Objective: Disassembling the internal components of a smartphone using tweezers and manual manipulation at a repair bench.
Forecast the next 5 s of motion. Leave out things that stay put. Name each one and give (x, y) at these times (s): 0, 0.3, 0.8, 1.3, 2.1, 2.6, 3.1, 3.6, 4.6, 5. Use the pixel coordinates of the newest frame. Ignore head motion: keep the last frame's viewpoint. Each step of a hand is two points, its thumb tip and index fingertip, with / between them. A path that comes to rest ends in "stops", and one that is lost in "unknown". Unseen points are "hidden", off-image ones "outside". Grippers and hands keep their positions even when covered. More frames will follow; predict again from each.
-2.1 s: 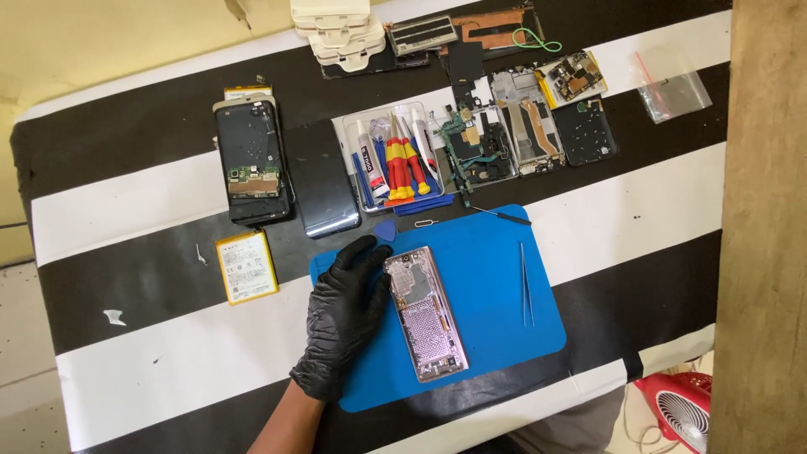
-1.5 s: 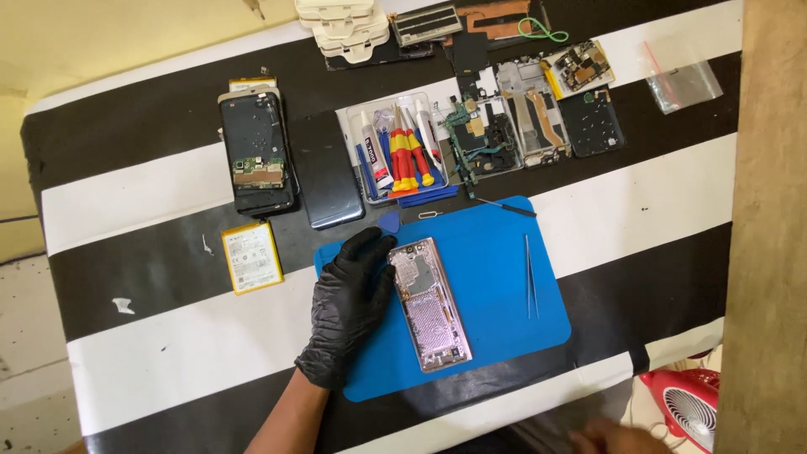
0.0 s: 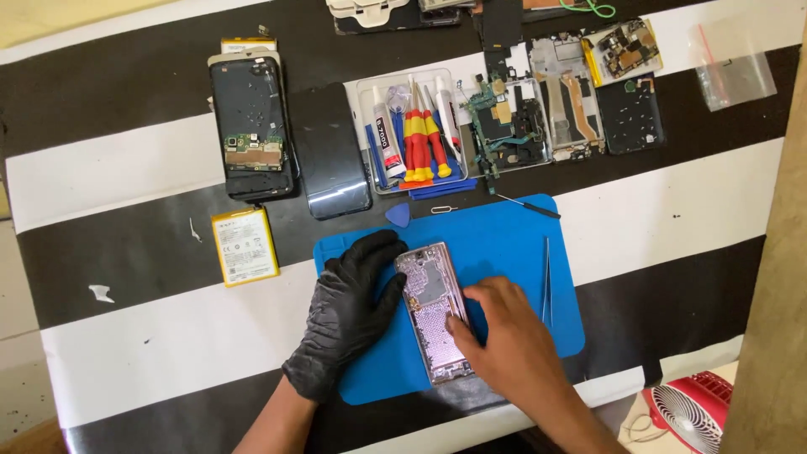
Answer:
pink smartphone chassis: (436, 313) (440, 305) (445, 289) (449, 295) (443, 290) (441, 300) (442, 299) (433, 300) (442, 263) (441, 265)
metal tweezers: (547, 282) (547, 282) (547, 282) (547, 282) (547, 282) (547, 282) (547, 282) (547, 282) (568, 299) (539, 324)
left hand: (405, 276)/(402, 244) (387, 286)/(374, 289) (413, 315)/(387, 239) (415, 314)/(398, 264) (391, 294)/(400, 295) (416, 362)/(411, 285) (423, 341)/(409, 252) (423, 334)/(411, 253) (417, 269)/(415, 253) (417, 272)/(414, 257)
right hand: (448, 324)/(464, 294) (453, 307)/(455, 275) (495, 293)/(490, 256) (500, 313)/(499, 271) (504, 289)/(496, 286) (483, 339)/(480, 300) (451, 340)/(475, 280) (423, 342)/(441, 292) (559, 305)/(555, 270) (505, 308)/(516, 305)

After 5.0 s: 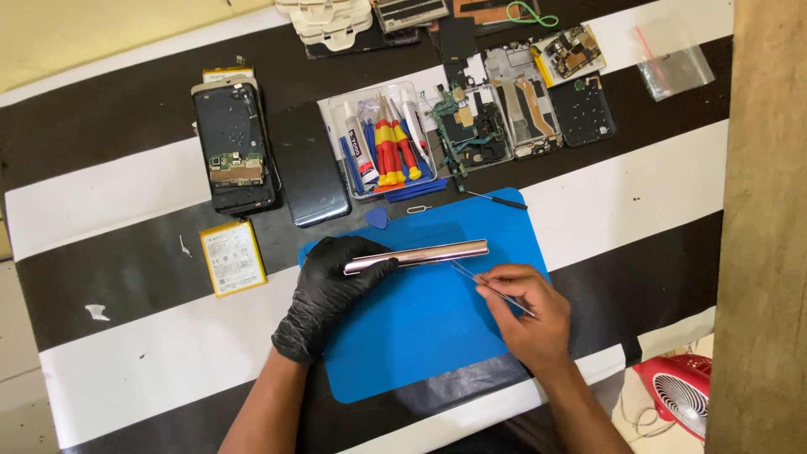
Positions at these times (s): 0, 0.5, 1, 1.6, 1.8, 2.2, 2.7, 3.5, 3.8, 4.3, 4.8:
metal tweezers: (493, 289) (485, 293) (496, 283) (481, 267) (483, 269) (484, 275) (468, 276) (463, 289) (468, 274) (463, 269) (462, 276)
left hand: (393, 265)/(391, 253) (398, 258)/(391, 250) (398, 260)/(392, 249) (399, 261)/(391, 248) (399, 262)/(393, 249) (395, 263)/(390, 248) (395, 263)/(390, 248) (395, 260)/(390, 251) (391, 246)/(383, 237) (383, 228)/(375, 233) (377, 228)/(370, 240)
right hand: (478, 292)/(488, 287) (477, 285)/(483, 287) (481, 273)/(487, 278) (471, 266)/(476, 262) (467, 267)/(472, 265) (467, 278)/(470, 270) (471, 278)/(474, 270) (469, 286)/(460, 284) (473, 274)/(467, 267) (465, 271)/(457, 270) (470, 273)/(464, 269)

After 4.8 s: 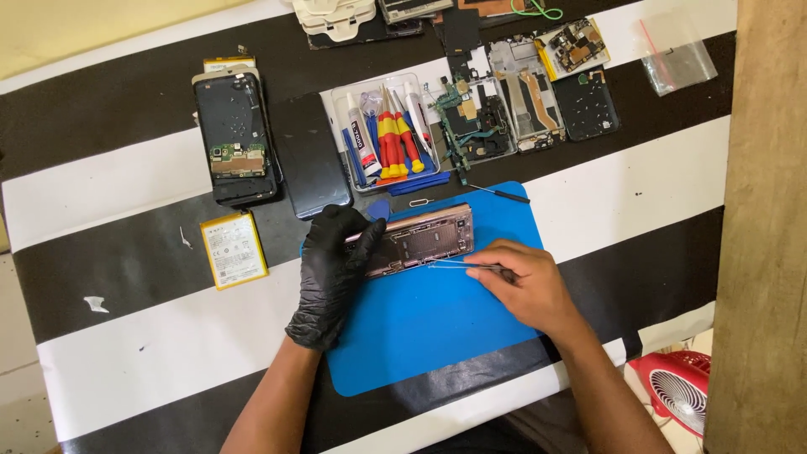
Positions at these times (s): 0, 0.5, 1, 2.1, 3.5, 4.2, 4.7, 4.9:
metal tweezers: (469, 266) (464, 265) (486, 284) hidden hidden hidden (454, 280) (451, 279)
left hand: (379, 222)/(372, 234) (383, 223)/(374, 236) (379, 230)/(376, 222) (408, 280)/(392, 213) stops
right hand: (473, 267)/(466, 263) (466, 264)/(458, 263) (485, 295)/(484, 279) (439, 263)/(436, 263) (429, 261)/(421, 269) (455, 280)/(457, 296) (458, 292)/(448, 295) (461, 286)/(451, 289)

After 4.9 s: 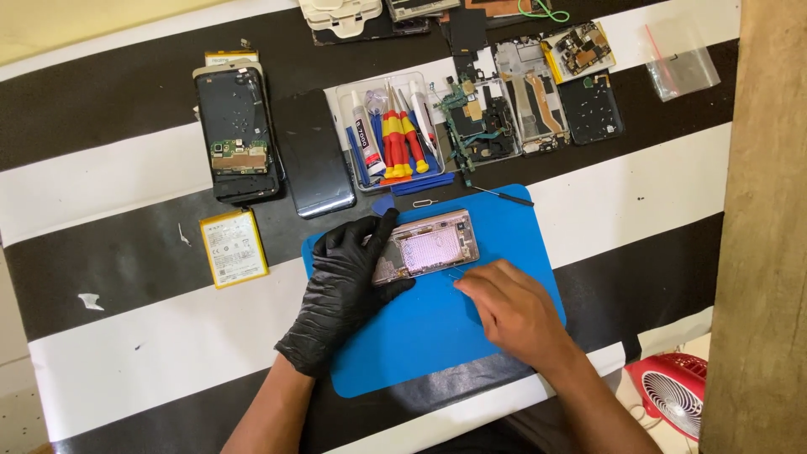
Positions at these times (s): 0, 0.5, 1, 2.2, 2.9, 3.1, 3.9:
left hand: (409, 281)/(397, 211) (408, 278)/(394, 207) (401, 274)/(385, 201) stops
right hand: (465, 288)/(455, 290) (452, 280)/(453, 279) (465, 280)/(452, 280) (467, 280)/(453, 276) (461, 279)/(449, 278) (466, 284)/(453, 275) (492, 269)/(482, 262)

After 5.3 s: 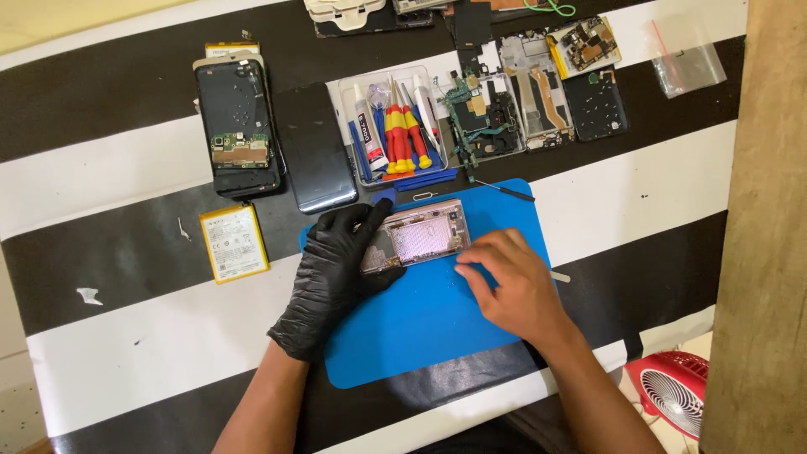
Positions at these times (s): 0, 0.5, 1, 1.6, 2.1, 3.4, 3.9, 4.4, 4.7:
right hand: (461, 265)/(458, 263) (448, 254)/(448, 255) (434, 256)/(433, 256) (434, 251)/(436, 256) (460, 268)/(461, 269) (437, 254)/(433, 253) (424, 247)/(431, 253) (458, 267)/(453, 272) (431, 254)/(427, 258)

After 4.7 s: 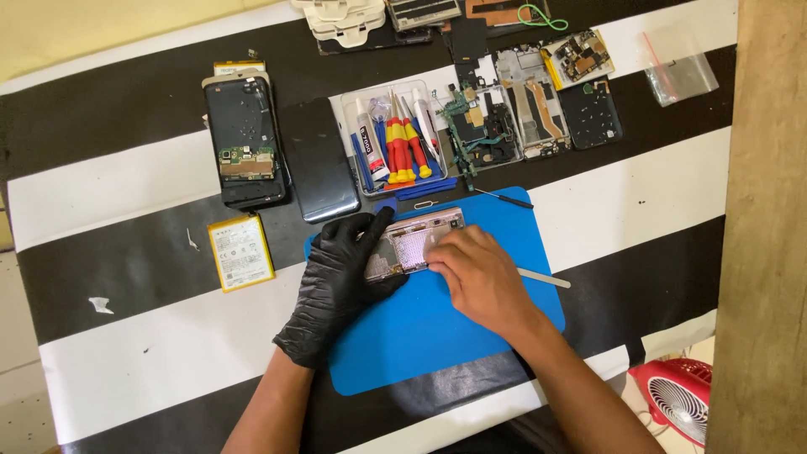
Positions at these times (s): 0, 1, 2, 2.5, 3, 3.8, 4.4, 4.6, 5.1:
left hand: (400, 276)/(390, 208) (402, 277)/(390, 208) (403, 278)/(389, 208) (404, 275)/(390, 206) (332, 220)/(336, 188) (346, 220)/(346, 194) (348, 219)/(345, 195) (348, 216)/(345, 194) (351, 218)/(354, 196)
right hand: (431, 262)/(428, 266) (457, 275)/(450, 279) (420, 263)/(423, 269) (457, 264)/(452, 275) (421, 267)/(421, 272) (460, 280)/(450, 285) (418, 264)/(420, 268) (436, 270)/(442, 272) (426, 265)/(429, 268)

